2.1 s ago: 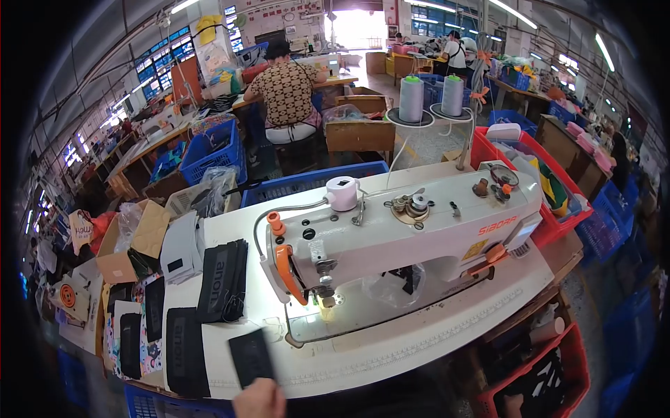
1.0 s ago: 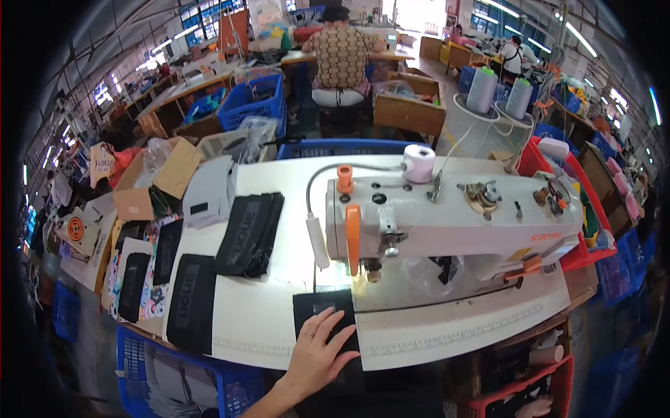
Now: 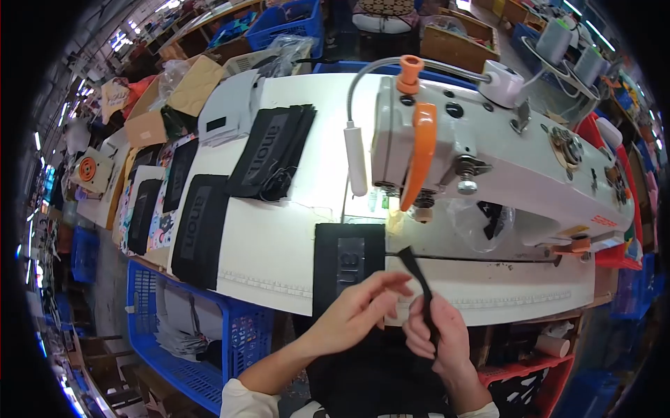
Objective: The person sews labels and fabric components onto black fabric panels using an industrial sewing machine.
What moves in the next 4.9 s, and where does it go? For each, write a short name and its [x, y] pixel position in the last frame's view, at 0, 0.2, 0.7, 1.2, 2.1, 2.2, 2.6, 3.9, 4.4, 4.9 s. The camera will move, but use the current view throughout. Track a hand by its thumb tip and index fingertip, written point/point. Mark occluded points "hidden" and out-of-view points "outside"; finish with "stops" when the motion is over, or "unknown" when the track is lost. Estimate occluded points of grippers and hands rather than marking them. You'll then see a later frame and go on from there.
black fabric panel with anon logo: [349, 272] [349, 272] [349, 284] [351, 283] [349, 266] [349, 265] [352, 261] [353, 251] [353, 251] [350, 256]
narrow black fabric strip: [425, 295] [393, 315] [378, 285] [378, 284] [377, 265] [377, 264] [376, 261] stops
left hand: [404, 308]/[411, 283] [390, 292]/[397, 273] [372, 242]/[368, 239] [373, 226]/[365, 221] [368, 207]/[359, 207] [370, 204]/[360, 203] [369, 199]/[361, 195] [352, 320]/[372, 303] [358, 320]/[374, 306] [355, 191]/[353, 183]
right hand: [432, 302]/[411, 306] [391, 325]/[372, 334] [388, 329]/[375, 316] [384, 322]/[376, 312] [385, 310]/[378, 301] [385, 307]/[378, 298] [390, 305]/[381, 292] [379, 336]/[377, 320] [379, 337]/[377, 321] [377, 346]/[379, 321]

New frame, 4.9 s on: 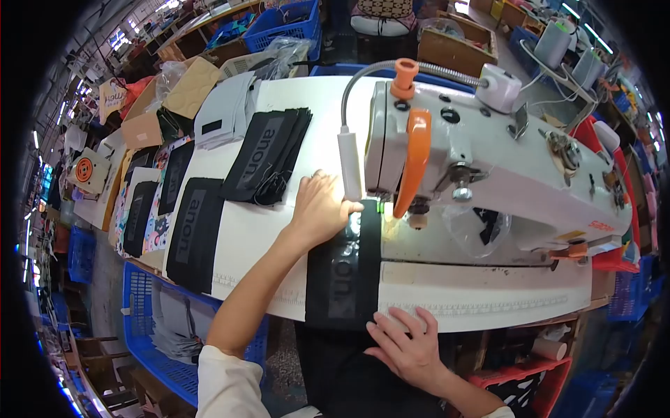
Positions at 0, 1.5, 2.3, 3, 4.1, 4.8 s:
black fabric panel with anon logo: [344, 261] [341, 179] [343, 163] [266, 152] stops
left hand: [349, 196]/[348, 187] [355, 237]/[371, 219] [356, 219]/[369, 207] [327, 173]/[323, 162] [199, 251]/[185, 241] [193, 253]/[189, 254]
right hand: [372, 352]/[373, 327] [368, 275]/[380, 230] [365, 275]/[380, 228] [363, 280]/[375, 252] [362, 282]/[376, 263] unknown

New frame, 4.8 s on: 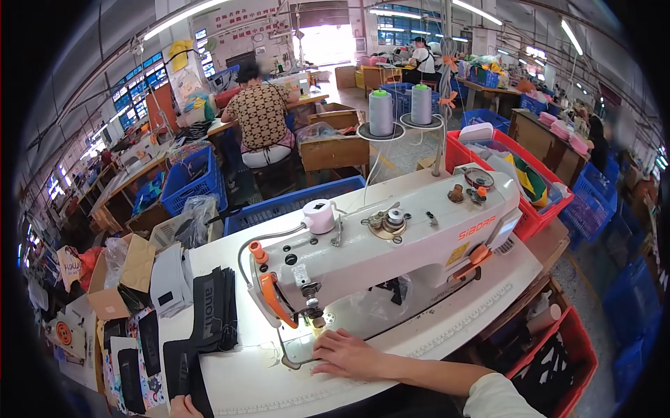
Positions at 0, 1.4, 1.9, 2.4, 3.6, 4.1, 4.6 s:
black fabric panel with anon logo: [185, 376] [185, 373] [185, 374] [193, 381] [285, 382] stops
left hand: [190, 396]/[187, 398] [193, 393]/[188, 396] [194, 394]/[190, 398] [187, 398]/[181, 397] [321, 398]/[314, 404] [312, 397]/[305, 399] [301, 391]/[292, 387]

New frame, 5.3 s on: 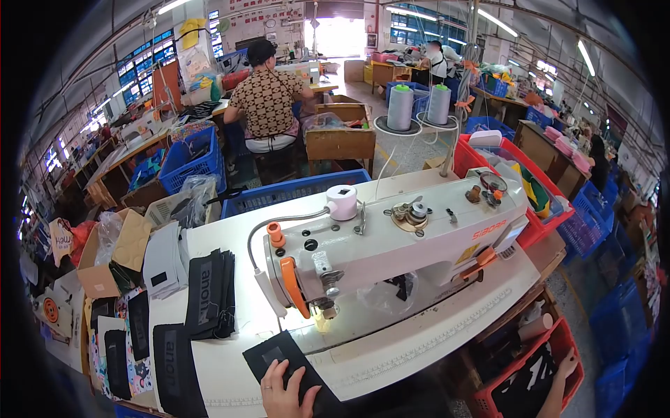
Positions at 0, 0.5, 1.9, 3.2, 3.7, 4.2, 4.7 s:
black fabric panel with anon logo: [288, 375] [291, 382] [304, 380] [298, 364] [298, 362] [297, 363] [296, 354]
narrow black fabric strip: hidden [534, 327] [326, 373] [319, 356] [319, 355] [318, 356] [316, 349]
left hand: [315, 387]/[303, 369] [380, 411]/[383, 400] [302, 335]/[296, 340] [298, 315]/[289, 317] [296, 310]/[288, 311] [288, 315]/[285, 307] [321, 399]/[329, 385]
right hand: [576, 351]/[572, 358] [548, 294]/[540, 313] [352, 402]/[333, 398] [339, 381]/[328, 375] [336, 376]/[325, 371] [340, 384]/[328, 376] [351, 407]/[341, 396]

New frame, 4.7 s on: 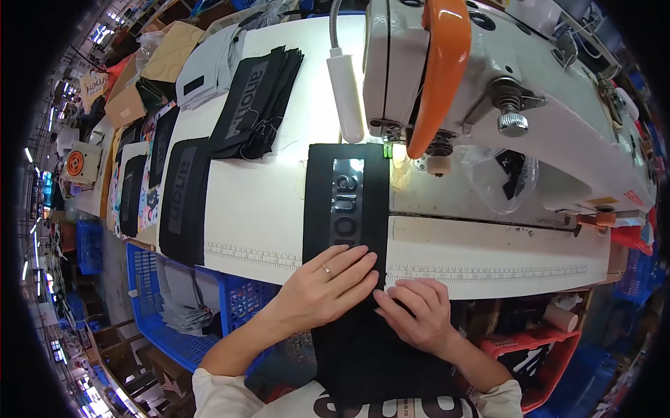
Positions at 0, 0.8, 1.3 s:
black fabric panel with anon logo: [345, 209] [348, 194] [347, 130]
narrow black fabric strip: [378, 211] [378, 196] [378, 139]
left hand: [353, 288]/[373, 273] [357, 122]/[348, 113] [363, 63]/[356, 54]
right hand: [383, 310]/[380, 293] [383, 296]/[380, 264] [379, 223]/[386, 179]

